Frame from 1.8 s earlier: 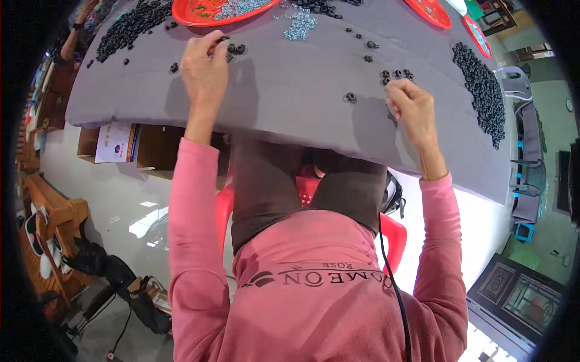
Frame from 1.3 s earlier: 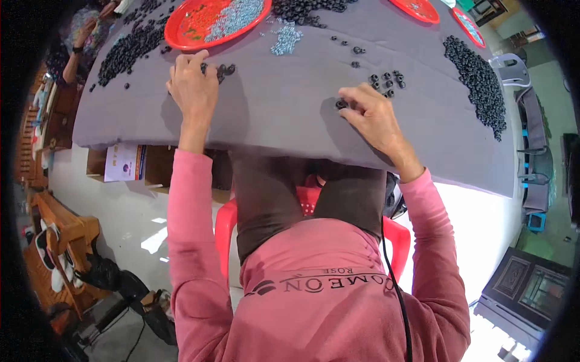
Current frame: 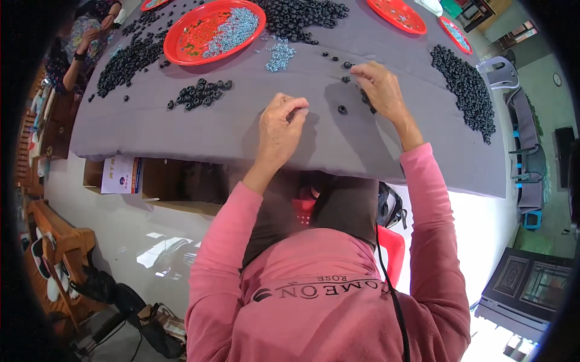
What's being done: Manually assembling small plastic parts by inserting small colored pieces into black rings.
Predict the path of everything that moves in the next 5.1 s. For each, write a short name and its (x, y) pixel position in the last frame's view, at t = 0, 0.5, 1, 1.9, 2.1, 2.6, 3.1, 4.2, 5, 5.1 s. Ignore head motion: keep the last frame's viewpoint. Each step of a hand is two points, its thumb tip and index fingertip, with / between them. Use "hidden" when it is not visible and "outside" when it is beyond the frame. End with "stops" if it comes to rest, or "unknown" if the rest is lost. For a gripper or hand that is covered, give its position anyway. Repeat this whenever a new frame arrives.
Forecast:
right hand: (361, 76)/(357, 70) (354, 87)/(352, 80) (355, 75)/(355, 67) (370, 125)/(367, 127) (368, 126)/(366, 128) (368, 131)/(366, 132) (411, 144)/(415, 117) (426, 145)/(408, 134) (409, 125)/(408, 148) (403, 119)/(405, 138)

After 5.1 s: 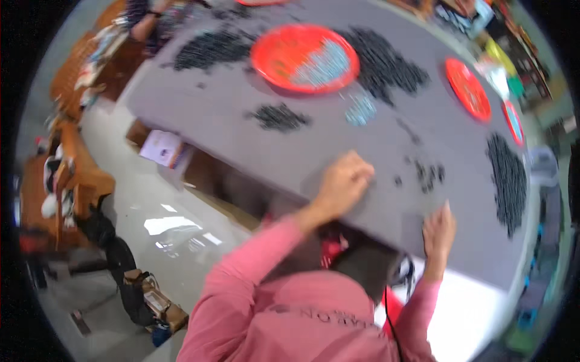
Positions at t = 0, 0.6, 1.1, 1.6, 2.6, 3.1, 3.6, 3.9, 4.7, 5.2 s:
black plastic ring: (398, 181) (398, 181) (401, 179) (396, 186) (370, 161) stops
left hand: (365, 175)/(368, 171) (366, 172)/(369, 170) (368, 168)/(370, 165) (380, 176)/(388, 176) (362, 159)/(369, 157) stops
right hand: (447, 202)/(443, 219) (431, 207)/(427, 215) (403, 181)/(408, 175) (393, 189)/(396, 181) (431, 182)/(430, 180) (428, 161)/(428, 156) (418, 157)/(417, 151) (413, 157)/(413, 154) (405, 162)/(406, 156) (411, 158)/(412, 153)

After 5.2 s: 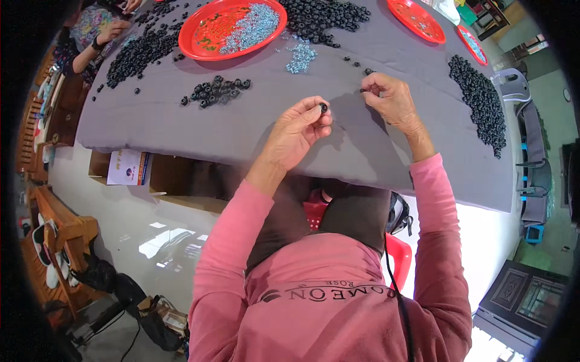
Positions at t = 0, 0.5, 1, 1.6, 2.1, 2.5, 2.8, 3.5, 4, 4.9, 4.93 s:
black plastic ring: (323, 108) (323, 108) (322, 107) (323, 106) (323, 108) (320, 104) (319, 103) stops
small black plastic insert: (362, 90) (366, 87) (367, 84) (349, 89) (360, 92) hidden hidden hidden hidden (358, 94) (358, 94)
tiny light blue piece: hidden hidden hidden hidden hidden hidden hidden (331, 94) (325, 90) (316, 101) (316, 102)
left hand: (318, 106)/(325, 104) (317, 107)/(324, 104) (316, 105)/(324, 104) (318, 104)/(325, 103) (318, 107)/(325, 104) (314, 103)/(321, 100) (314, 102)/(320, 99) (307, 103)/(310, 97) (310, 102)/(313, 97) stops
right hand: (369, 95)/(368, 89) (370, 92)/(368, 87) (371, 90)/(369, 84) (354, 93)/(351, 87) (368, 93)/(362, 86) (314, 67)/(303, 61) (329, 80)/(320, 73) (339, 92)/(338, 85) (331, 90)/(329, 86) (385, 55)/(379, 51) (385, 58)/(380, 55)

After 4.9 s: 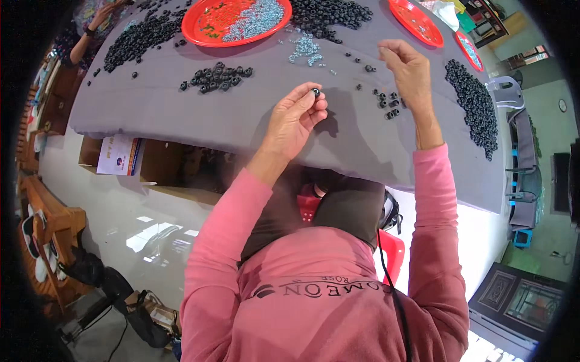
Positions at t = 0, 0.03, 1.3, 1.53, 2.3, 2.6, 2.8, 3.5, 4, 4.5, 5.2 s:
small black plastic insert: (359, 87) (359, 87) (334, 88) (329, 89) (327, 91) (326, 93) hidden hidden hidden hidden hidden
right hand: (385, 52)/(379, 48) (385, 55)/(380, 52) (340, 90)/(335, 84) (336, 92)/(332, 85) (336, 92)/(329, 85) (335, 92)/(329, 85) (333, 94)/(326, 86) (329, 94)/(332, 88) (327, 94)/(331, 89) (351, 83)/(350, 85) (338, 95)/(330, 86)

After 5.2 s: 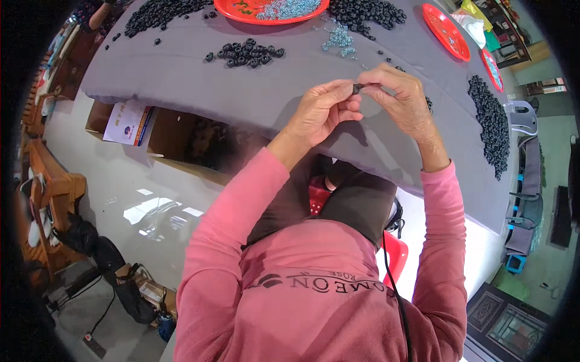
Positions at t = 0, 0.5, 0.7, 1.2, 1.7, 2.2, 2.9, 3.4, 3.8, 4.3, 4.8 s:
black plastic ring: (355, 89) (356, 91) (356, 88) (353, 86) (353, 85) (352, 88) (349, 89) (358, 89) (314, 54) (281, 40) (253, 31)
left hand: (347, 85)/(354, 85) (349, 89)/(355, 85) (351, 89)/(356, 84) (349, 86)/(352, 80) (350, 88)/(355, 79) (352, 94)/(355, 85) (344, 92)/(348, 84) (359, 92)/(360, 83) (313, 60)/(311, 52) (234, 35)/(235, 29) (334, 84)/(337, 78)
right hand: (371, 89)/(364, 79) (367, 89)/(363, 81) (367, 87)/(364, 80) (365, 83)/(362, 74) (383, 75)/(375, 74) (362, 82)/(352, 94) (354, 87)/(357, 95) (366, 85)/(369, 92) (372, 92)/(363, 95) (371, 101)/(367, 104) (416, 112)/(412, 112)

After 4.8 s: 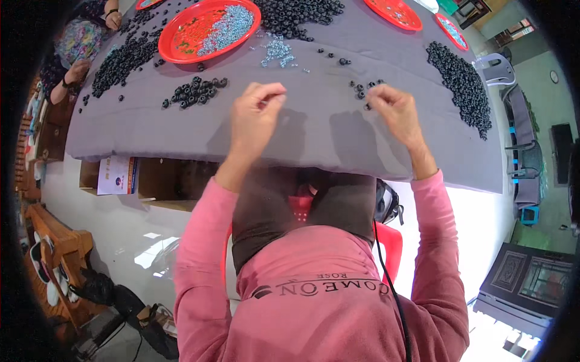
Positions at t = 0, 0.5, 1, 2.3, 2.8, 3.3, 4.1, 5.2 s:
black plastic ring: (360, 88) (358, 86) (357, 84) (283, 90) (280, 96) (251, 84) (283, 85) (286, 91)
tiny light blue piece: (306, 71) (306, 71) (306, 71) (306, 71) (306, 71) (306, 71) (306, 75) (288, 90)
left hand: (279, 97)/(281, 91) (289, 100)/(289, 89) (291, 101)/(290, 90) (278, 91)/(283, 88) (275, 95)/(283, 91) (244, 86)/(249, 80) (279, 87)/(284, 79) (281, 92)/(288, 86)
right hand: (371, 99)/(368, 100) (362, 78)/(359, 73) (362, 84)/(364, 78) (288, 95)/(284, 86) (286, 97)/(281, 91) (333, 69)/(331, 68) (307, 76)/(308, 73) (370, 51)/(366, 50)

